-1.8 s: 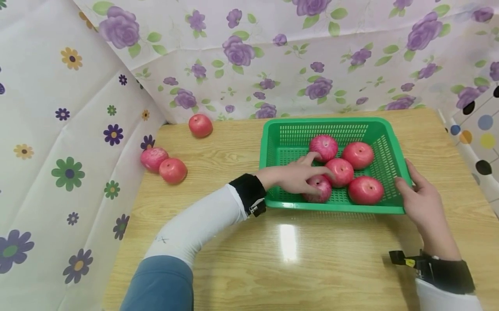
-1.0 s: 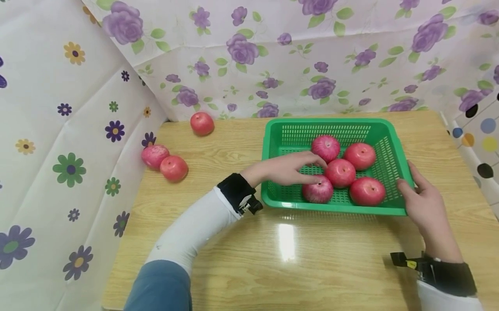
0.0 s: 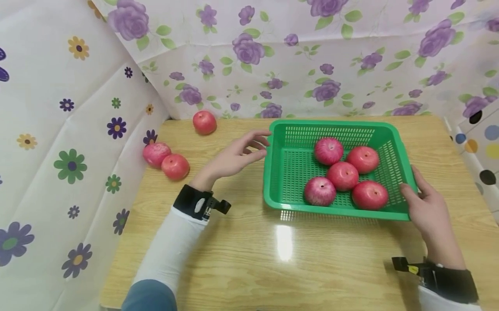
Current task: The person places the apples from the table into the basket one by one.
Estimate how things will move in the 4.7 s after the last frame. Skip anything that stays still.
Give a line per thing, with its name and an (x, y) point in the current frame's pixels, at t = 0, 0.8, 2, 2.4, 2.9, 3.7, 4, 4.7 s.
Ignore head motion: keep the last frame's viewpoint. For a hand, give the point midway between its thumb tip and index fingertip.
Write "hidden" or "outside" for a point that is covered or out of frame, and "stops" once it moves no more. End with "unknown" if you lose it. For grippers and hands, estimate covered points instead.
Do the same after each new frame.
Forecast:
red apple: (175, 167) (175, 167) (178, 169) (180, 171) (181, 172) (204, 163) (223, 157) (287, 152)
left hand: (266, 144) (192, 152) (185, 167) (188, 168) (189, 170) (211, 161) (229, 155) (291, 156)

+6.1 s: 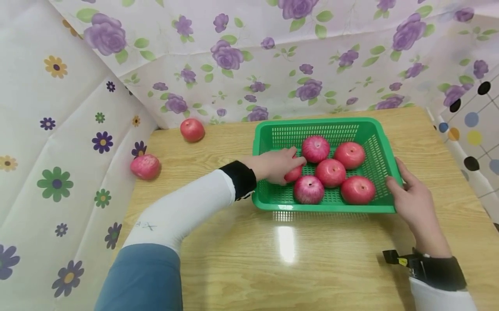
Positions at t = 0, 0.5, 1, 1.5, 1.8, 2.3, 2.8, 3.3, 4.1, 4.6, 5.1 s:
left hand: (291, 174) (295, 175) (298, 172) (300, 172) (300, 172) (302, 172) (300, 172) (291, 154) (233, 131) (206, 126) (197, 125)

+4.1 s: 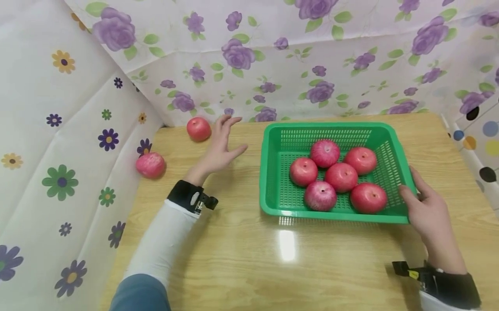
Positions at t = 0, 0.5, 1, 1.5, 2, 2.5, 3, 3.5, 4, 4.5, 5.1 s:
red apple: (199, 130) (199, 130) (201, 128) (201, 130) (201, 130) (202, 131) (213, 122) (241, 112) (281, 124) (294, 142) (290, 153)
left hand: (242, 132) (213, 126) (203, 124) (204, 128) (204, 129) (205, 130) (216, 121) (245, 114) (283, 127) (294, 146) (291, 155)

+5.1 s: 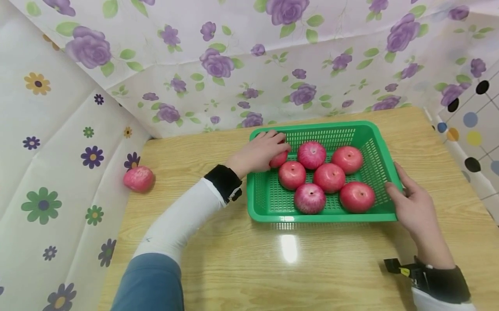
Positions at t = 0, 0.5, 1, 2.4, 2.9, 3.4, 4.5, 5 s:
pink mottled apple: (139, 180) (139, 180) (139, 180) (139, 180) (139, 180) (139, 180) (140, 176) (144, 170)
left hand: (278, 159) (279, 160) (279, 162) (280, 161) (235, 150) (157, 165) (145, 173) (150, 165)

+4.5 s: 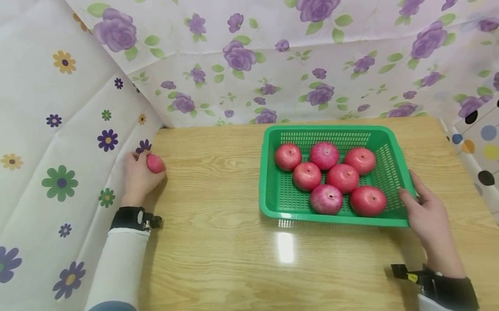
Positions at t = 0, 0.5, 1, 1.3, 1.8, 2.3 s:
pink mottled apple: (152, 164) (158, 158) (225, 157) (268, 173) (293, 189) (293, 194)
left hand: (156, 162) (163, 154) (225, 155) (267, 172) (295, 188) (296, 192)

